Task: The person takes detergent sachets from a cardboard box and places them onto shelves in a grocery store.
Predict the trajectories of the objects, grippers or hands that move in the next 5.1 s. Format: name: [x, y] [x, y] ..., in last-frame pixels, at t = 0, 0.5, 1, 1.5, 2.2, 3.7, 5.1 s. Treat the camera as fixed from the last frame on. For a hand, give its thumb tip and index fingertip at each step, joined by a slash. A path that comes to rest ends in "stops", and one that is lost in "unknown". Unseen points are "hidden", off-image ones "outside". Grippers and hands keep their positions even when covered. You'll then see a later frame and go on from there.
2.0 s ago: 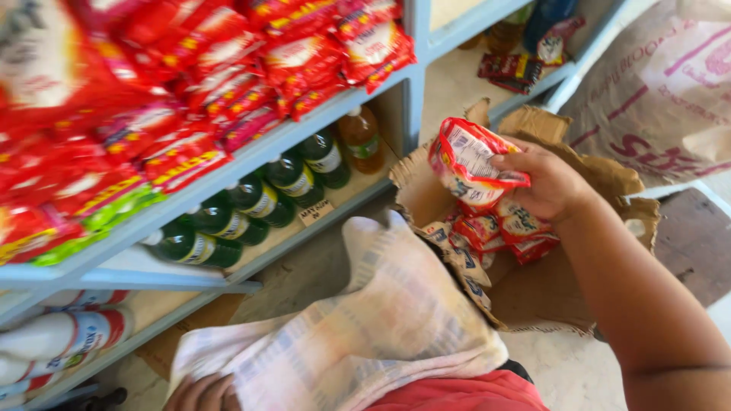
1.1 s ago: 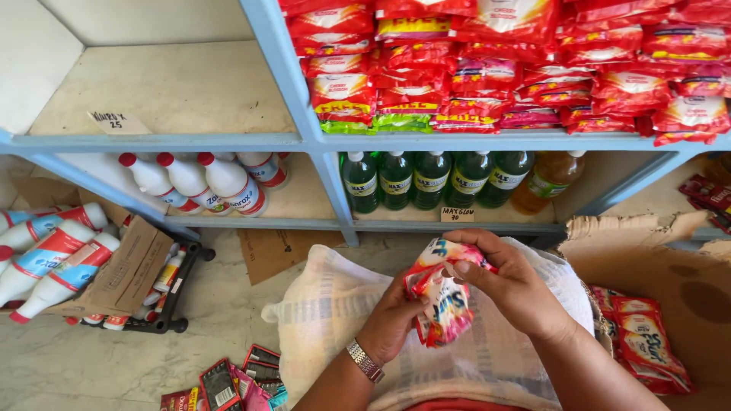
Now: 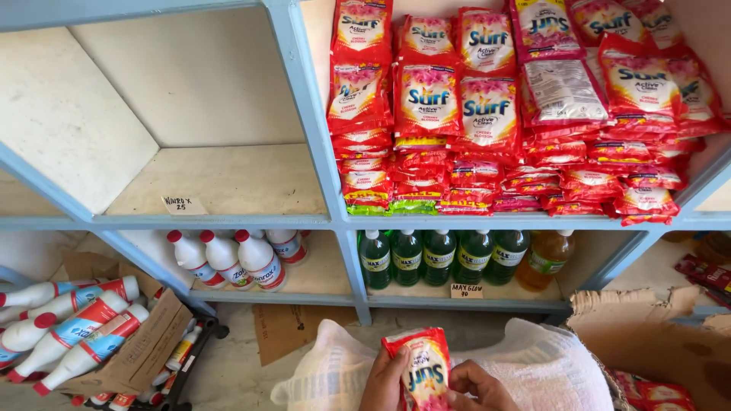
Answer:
red Surf detergent sachet strip: [423, 371] [426, 375] [433, 368] [467, 325] [463, 326] [444, 312] [469, 312]
left hand: [404, 347]/[413, 336] [404, 346]/[410, 340] [409, 344]/[420, 337] [415, 339]/[423, 338] [440, 319]/[440, 307] [422, 297]/[421, 292] [450, 338]/[448, 315]
right hand: [451, 389]/[451, 381] [463, 394]/[457, 373] [466, 394]/[451, 365] [478, 309]/[477, 279] [482, 305]/[478, 280] [450, 323]/[443, 312] [446, 337]/[425, 281]

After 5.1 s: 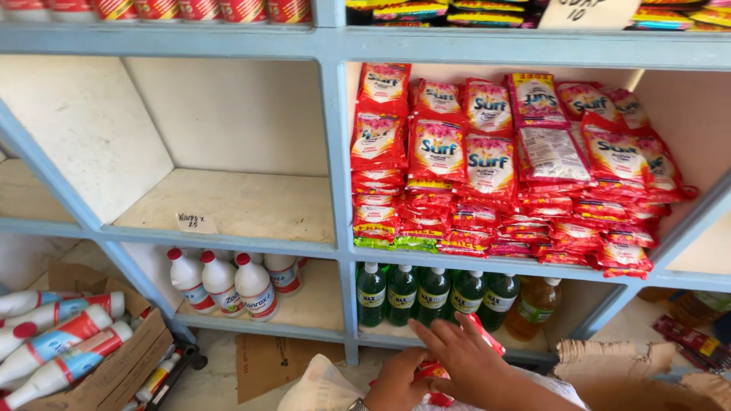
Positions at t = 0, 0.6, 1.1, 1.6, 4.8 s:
red Surf detergent sachet strip: [457, 356] [477, 383] [456, 359] [423, 362] [430, 116]
left hand: [436, 383]/[436, 359] [416, 364]/[419, 345] [426, 372]/[437, 367] [414, 361]/[424, 343] [420, 392]/[425, 386]
right hand: [434, 380]/[417, 320] [456, 363]/[450, 362] [469, 333]/[447, 316] [445, 387]/[431, 362] [402, 144]/[409, 119]

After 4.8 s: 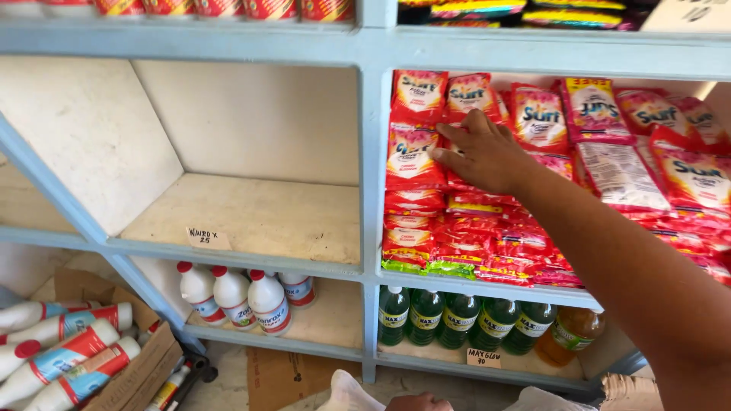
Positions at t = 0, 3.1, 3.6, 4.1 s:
left hand: outside outside/[445, 409] [438, 410]/outside [437, 396]/[442, 396]

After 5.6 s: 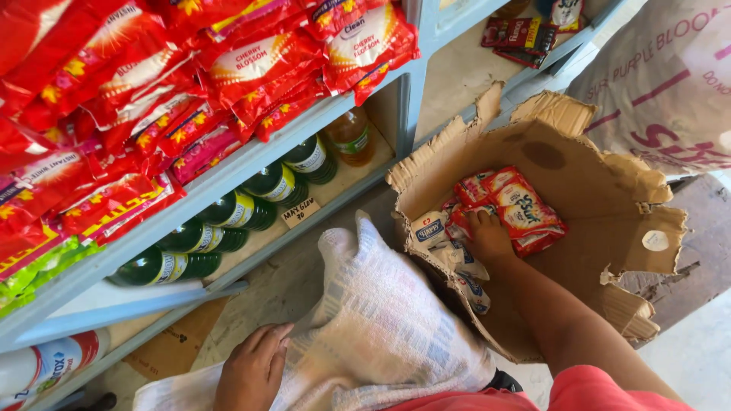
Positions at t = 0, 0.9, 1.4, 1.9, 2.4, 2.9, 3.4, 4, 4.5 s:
red Surf detergent sachet strip: [516, 209] [321, 253] [184, 375] [216, 341] [231, 329] [247, 333] [213, 286] [207, 370] [225, 357]
left hand: [283, 342]/[288, 324] [287, 365]/[286, 323] [190, 382]/[175, 340] [146, 384]/[154, 372] [133, 394]/[146, 382] [160, 370]/[164, 360] [201, 330]/[197, 317] [178, 393]/[166, 365] [200, 382]/[173, 345]
right hand: [467, 240]/[471, 216] [377, 230]/[369, 229] [221, 354]/[207, 297] [259, 293]/[245, 269] [303, 263]/[283, 243] [314, 286]/[294, 259] [240, 267]/[241, 261] [198, 327]/[182, 341] [229, 317]/[215, 320]

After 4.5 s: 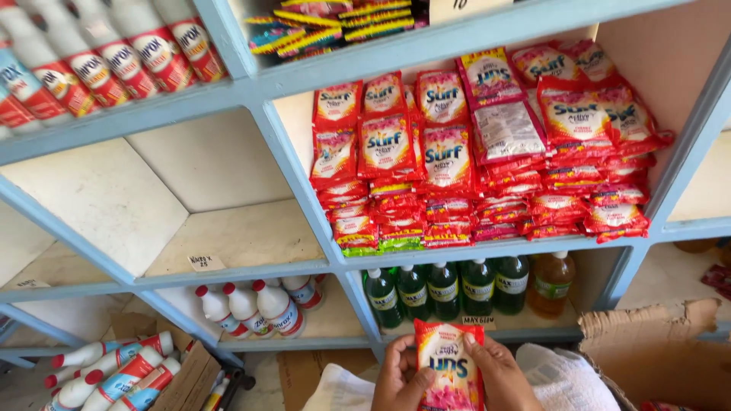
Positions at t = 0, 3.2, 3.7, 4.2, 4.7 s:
red Surf detergent sachet strip: [449, 368] [485, 384] [457, 397] [446, 405] [458, 335]
left hand: [430, 370]/[419, 339] [423, 394]/[422, 378] [430, 400]/[431, 385] outside/[436, 394] [423, 390]/[437, 375]
right hand: [469, 340]/[455, 338] [496, 365]/[478, 360] unknown

